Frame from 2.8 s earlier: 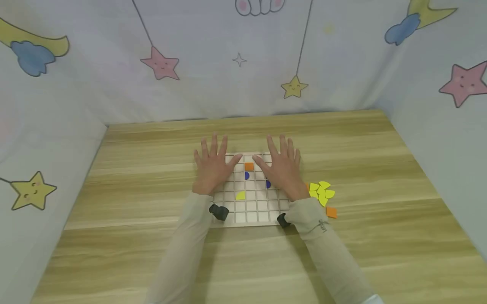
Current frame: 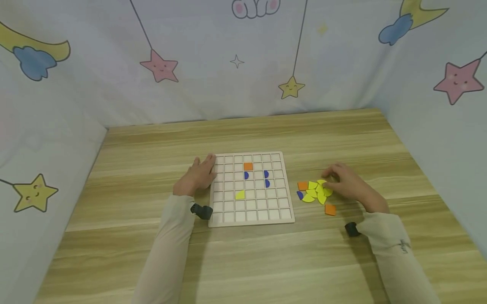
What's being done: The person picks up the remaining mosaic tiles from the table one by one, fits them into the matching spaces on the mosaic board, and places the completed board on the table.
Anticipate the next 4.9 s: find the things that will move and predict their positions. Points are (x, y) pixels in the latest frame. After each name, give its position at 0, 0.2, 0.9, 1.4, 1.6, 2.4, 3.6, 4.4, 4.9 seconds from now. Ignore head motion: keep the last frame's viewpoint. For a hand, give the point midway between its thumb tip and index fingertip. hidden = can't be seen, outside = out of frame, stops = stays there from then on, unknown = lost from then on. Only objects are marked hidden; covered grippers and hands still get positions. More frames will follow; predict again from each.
yellow quarter-circle tile: (322, 182) (322, 182) (322, 181) (321, 181) (321, 181) (314, 173) (285, 169) (269, 174) (262, 179)
right hand: (318, 180) (318, 181) (318, 182) (317, 182) (317, 182) (310, 175) (281, 170) (265, 176) (259, 181)

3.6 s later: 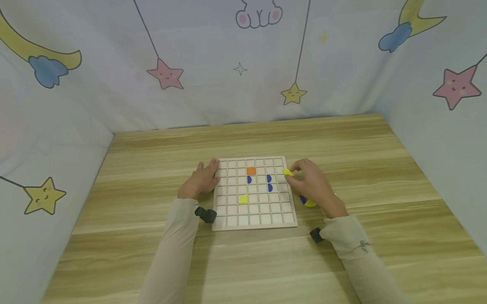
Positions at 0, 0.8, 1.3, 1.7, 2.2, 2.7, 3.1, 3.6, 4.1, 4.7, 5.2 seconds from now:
yellow quarter-circle tile: (288, 172) (272, 178) (265, 182) (261, 186) (256, 192) (254, 195) (253, 197) stops
right hand: (283, 174) (267, 180) (262, 184) (257, 187) (252, 193) (251, 196) (251, 198) (252, 198) (252, 197) (274, 193) (299, 189)

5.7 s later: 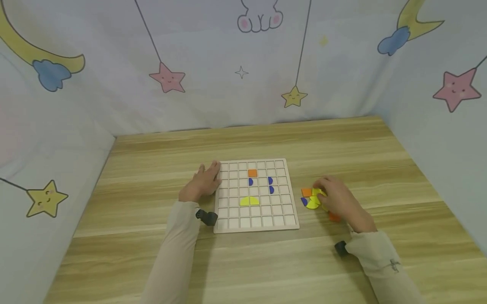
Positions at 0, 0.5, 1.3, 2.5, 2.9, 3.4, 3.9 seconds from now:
yellow quarter-circle tile: (316, 192) (316, 191) (313, 190) (287, 185) (276, 188) (262, 192) (252, 198)
right hand: (310, 191) (309, 191) (307, 191) (282, 186) (271, 189) (258, 194) (249, 198)

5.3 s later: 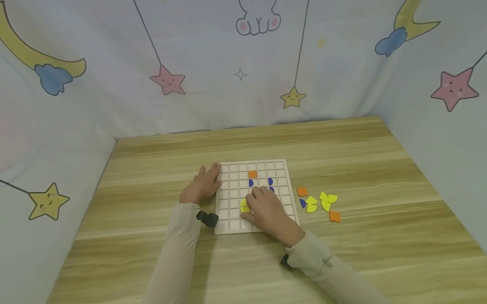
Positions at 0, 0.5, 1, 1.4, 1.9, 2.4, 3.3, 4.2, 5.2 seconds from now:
yellow quarter-circle tile: (311, 200) (311, 200) (311, 200) (311, 200) hidden hidden (310, 199) (307, 198) (296, 192)
right hand: (242, 210) (243, 209) (245, 207) (256, 203) (277, 198) (302, 197) (307, 198) (304, 199) (291, 193)

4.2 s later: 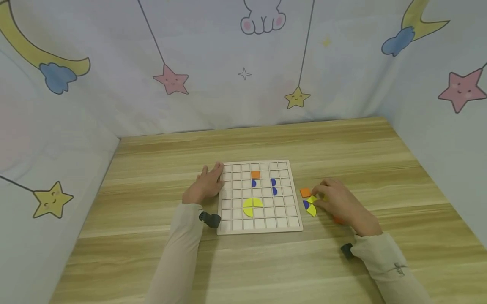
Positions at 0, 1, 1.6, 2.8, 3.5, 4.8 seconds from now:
yellow quarter-circle tile: (310, 199) (299, 193) (285, 195) (263, 208) (258, 211) (258, 212)
right hand: (308, 200) (295, 194) (281, 196) (259, 208) (254, 210) (273, 202)

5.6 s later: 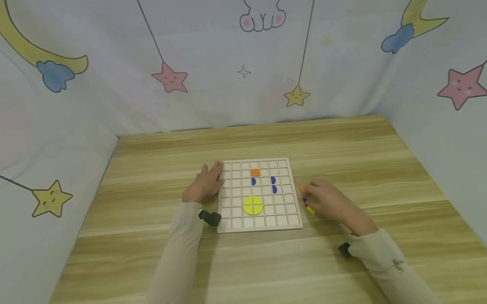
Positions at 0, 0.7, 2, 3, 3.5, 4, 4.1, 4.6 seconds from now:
blue semicircle tile: (305, 201) (306, 202) (304, 199) (297, 193) (285, 186) (273, 185) (271, 185) (259, 189)
right hand: (299, 198) (302, 201) (298, 200) (290, 194) (279, 187) (268, 186) (265, 187) (253, 191)

